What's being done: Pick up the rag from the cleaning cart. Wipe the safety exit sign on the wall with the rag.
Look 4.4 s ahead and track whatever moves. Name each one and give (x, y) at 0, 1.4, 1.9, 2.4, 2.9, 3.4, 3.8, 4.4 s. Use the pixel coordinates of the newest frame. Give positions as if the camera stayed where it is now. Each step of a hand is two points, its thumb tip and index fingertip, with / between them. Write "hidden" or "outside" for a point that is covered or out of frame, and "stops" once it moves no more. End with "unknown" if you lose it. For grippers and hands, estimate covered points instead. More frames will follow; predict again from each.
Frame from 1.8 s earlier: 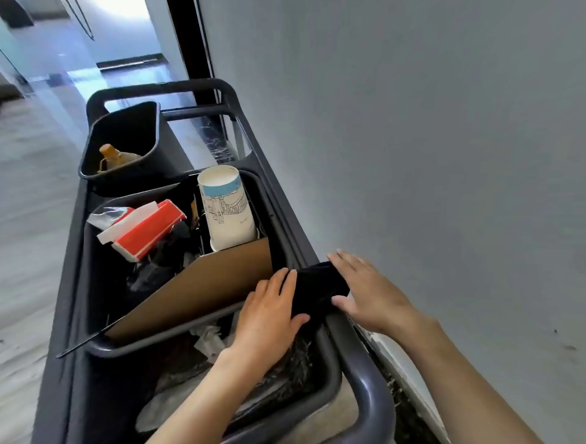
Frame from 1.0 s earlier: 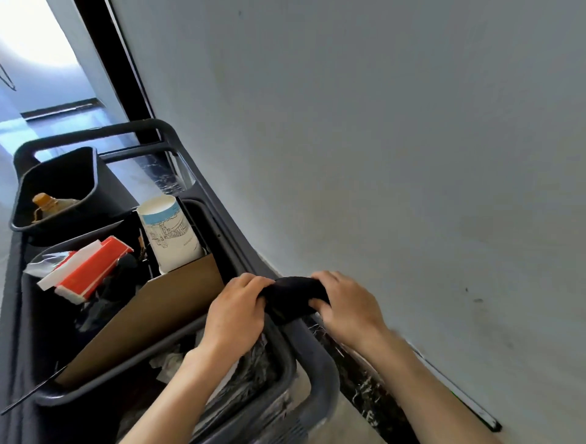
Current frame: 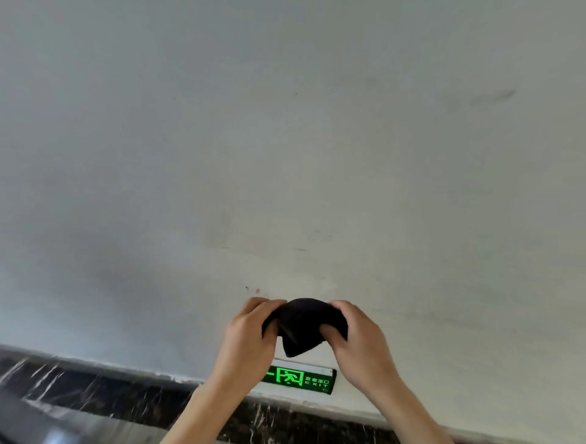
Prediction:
black cloth rag: (304, 323) (292, 385) (297, 394) (299, 389) (288, 394) (262, 365) (254, 357) (276, 363)
left hand: (274, 317)/(285, 301) (284, 386)/(284, 379) (287, 394)/(290, 387) (262, 336)/(257, 322) (260, 329)/(251, 314) stops
right hand: (322, 321)/(319, 307) (298, 384)/(293, 376) (293, 397)/(296, 384) (295, 393)/(299, 384) (282, 400)/(291, 384) (265, 368)/(266, 358) (260, 372)/(257, 356) (281, 375)/(282, 366)

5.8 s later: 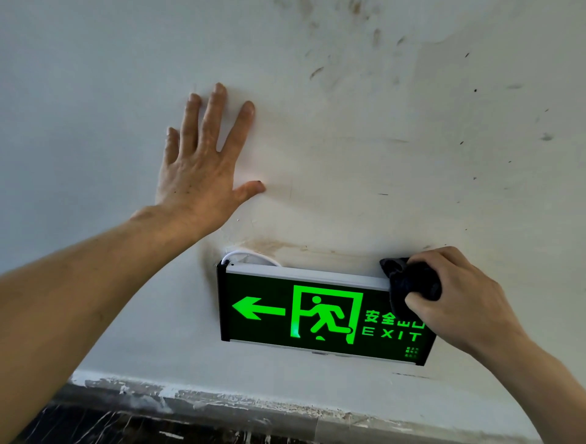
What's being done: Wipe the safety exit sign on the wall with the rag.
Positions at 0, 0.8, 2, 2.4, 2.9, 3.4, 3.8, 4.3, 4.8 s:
black cloth rag: (410, 284) (479, 295) (430, 361) (425, 409) (399, 380) (308, 371) (259, 367) (212, 371) (295, 363)
right hand: (412, 293)/(405, 266) (475, 301)/(504, 265) (415, 358)/(437, 351) (416, 394)/(424, 392) (400, 371)/(402, 347) (315, 364)/(320, 348) (265, 365)/(268, 346) (218, 374)/(211, 358) (289, 363)/(305, 328)

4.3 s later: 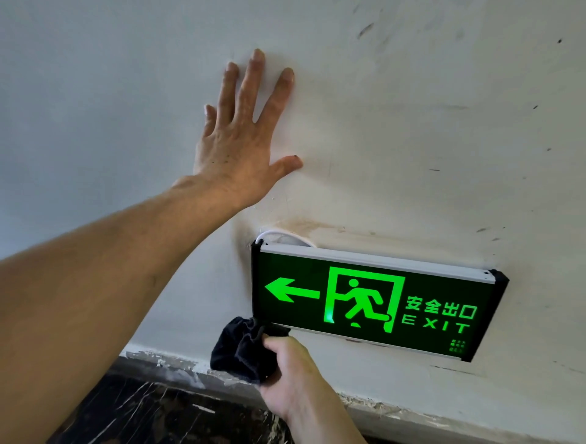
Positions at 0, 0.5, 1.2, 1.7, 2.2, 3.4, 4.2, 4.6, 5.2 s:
black cloth rag: (245, 350) (331, 348) (470, 300) (350, 280) (271, 268) (359, 321) (462, 323) (452, 301) (470, 299)
left hand: (296, 158)/(281, 68) (297, 159)/(281, 69) (296, 158)/(281, 68) (297, 158)/(282, 68) (297, 159)/(281, 69) (296, 158)/(282, 70) (294, 160)/(281, 70) (295, 160)/(282, 70) (383, 119)/(359, 51)
right hand: (252, 353)/(244, 337) (325, 347)/(342, 312) (451, 294)/(483, 275) (341, 278)/(363, 252) (263, 283)/(277, 241) (355, 364)/(343, 344) (450, 311)/(489, 302) (457, 292)/(479, 278) (482, 298)/(467, 256)

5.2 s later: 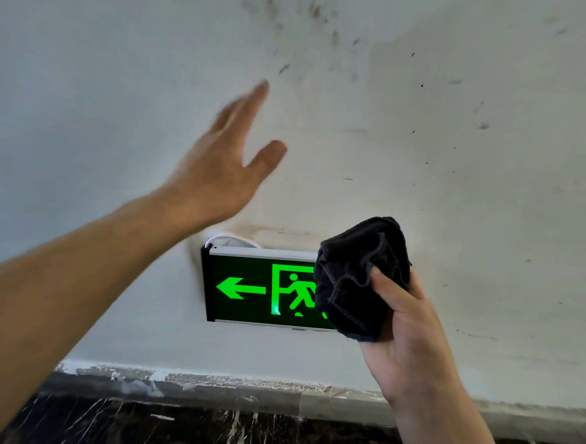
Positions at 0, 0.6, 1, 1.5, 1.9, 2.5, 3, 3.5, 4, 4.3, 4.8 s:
black cloth rag: (362, 276) (340, 284) (288, 265) (262, 262) (195, 229) (194, 244) (196, 294) (207, 350) (235, 362) (262, 330) (295, 327)
left hand: (290, 143)/(273, 90) (333, 257)/(340, 267) (280, 245)/(289, 248) (254, 249)/(263, 248) (193, 220)/(192, 209) (188, 252)/(182, 230) (183, 312)/(197, 299) (198, 361)/(207, 344) (235, 358)/(238, 338) (259, 322)/(262, 304) (287, 320)/(294, 301)
right hand: (367, 274)/(363, 245) (341, 275)/(343, 249) (323, 209)/(329, 177) (303, 196)/(297, 146) (303, 195)/(296, 146) (301, 195)/(294, 145) (300, 196)/(294, 145) (300, 196)/(295, 145) (297, 198)/(295, 147) (305, 252)/(303, 206) (302, 363)/(311, 316)

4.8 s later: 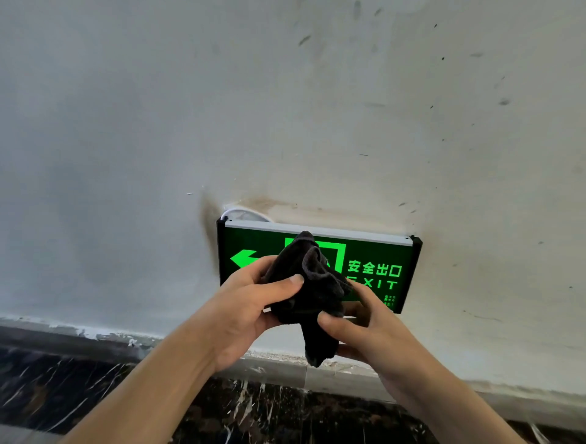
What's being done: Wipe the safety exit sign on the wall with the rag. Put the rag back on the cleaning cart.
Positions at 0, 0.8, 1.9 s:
black cloth rag: (308, 291) outside hidden
left hand: (301, 283)/(307, 268) outside unknown
right hand: (315, 323)/(322, 284) outside unknown

